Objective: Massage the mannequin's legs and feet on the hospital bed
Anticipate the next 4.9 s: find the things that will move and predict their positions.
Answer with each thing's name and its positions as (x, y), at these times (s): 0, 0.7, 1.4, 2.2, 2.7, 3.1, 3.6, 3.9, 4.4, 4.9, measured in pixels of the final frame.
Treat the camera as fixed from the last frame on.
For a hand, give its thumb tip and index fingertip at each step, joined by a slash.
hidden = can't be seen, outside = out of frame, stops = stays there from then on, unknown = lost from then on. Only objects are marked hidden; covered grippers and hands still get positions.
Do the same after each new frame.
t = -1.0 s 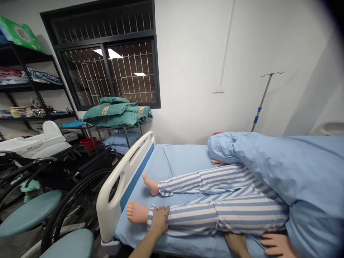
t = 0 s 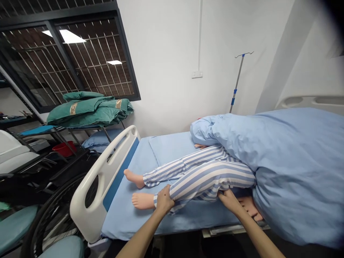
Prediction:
mannequin's left leg in striped pajamas: (204, 178) (202, 183) (189, 197) (188, 195) (187, 196) (186, 196) (182, 195) (183, 194) stops
left hand: (171, 201)/(172, 188) (164, 205)/(165, 189) (147, 208)/(152, 193) (144, 207)/(149, 196) (143, 206)/(148, 195) (140, 205)/(145, 196) (146, 214)/(147, 196) (158, 211)/(157, 192) (150, 195)/(151, 190) (153, 195)/(156, 195)
right hand: (216, 190)/(210, 185) (213, 194)/(209, 190) (207, 210)/(206, 208) (205, 209)/(204, 208) (205, 214)/(203, 209) (197, 207)/(195, 200) (162, 196)/(161, 191) stops

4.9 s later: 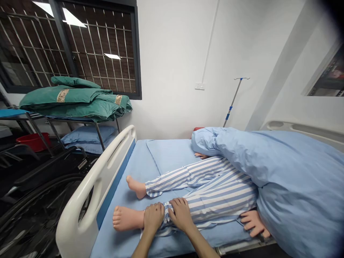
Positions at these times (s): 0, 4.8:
left hand: (159, 209)/(161, 210) (146, 182)/(151, 181)
right hand: (170, 209)/(169, 205) (146, 181)/(148, 183)

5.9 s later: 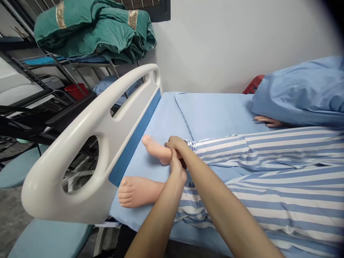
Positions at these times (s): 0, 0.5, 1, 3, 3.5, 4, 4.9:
mannequin's left leg in striped pajamas: (250, 202) (250, 202) (284, 223) (265, 213) (289, 230) (284, 224) (273, 216)
left hand: (171, 146)/(182, 149) (175, 152)/(182, 156) (171, 186)/(162, 177) (156, 205)/(159, 195) unknown
right hand: (167, 145)/(169, 146) (171, 144)/(173, 147) (162, 160)/(162, 156) (147, 175)/(146, 161) (149, 187)/(153, 191) (155, 192)/(160, 189) (163, 183)/(167, 185)

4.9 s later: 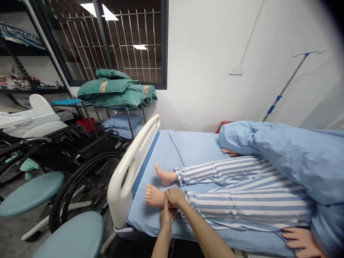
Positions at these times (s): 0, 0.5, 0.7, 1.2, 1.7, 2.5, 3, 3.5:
right hand: (167, 191)/(169, 195) (167, 193)/(168, 195) (167, 194)/(168, 194) (169, 193)/(169, 196) (165, 189)/(165, 192) (167, 189)/(168, 192) (166, 193)/(165, 194) (168, 201)/(165, 197)

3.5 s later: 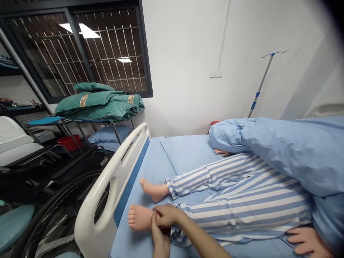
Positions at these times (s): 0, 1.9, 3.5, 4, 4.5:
mannequin's left leg in striped pajamas: (226, 220) (229, 218) (229, 218) (227, 218) (211, 213)
right hand: (158, 223)/(155, 218) (158, 226)/(154, 216) (158, 224)/(157, 211) unknown

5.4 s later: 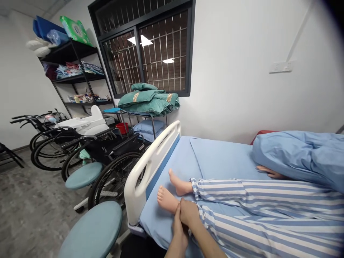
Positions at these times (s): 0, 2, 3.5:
mannequin's left leg in striped pajamas: (255, 238) (263, 247) (266, 245)

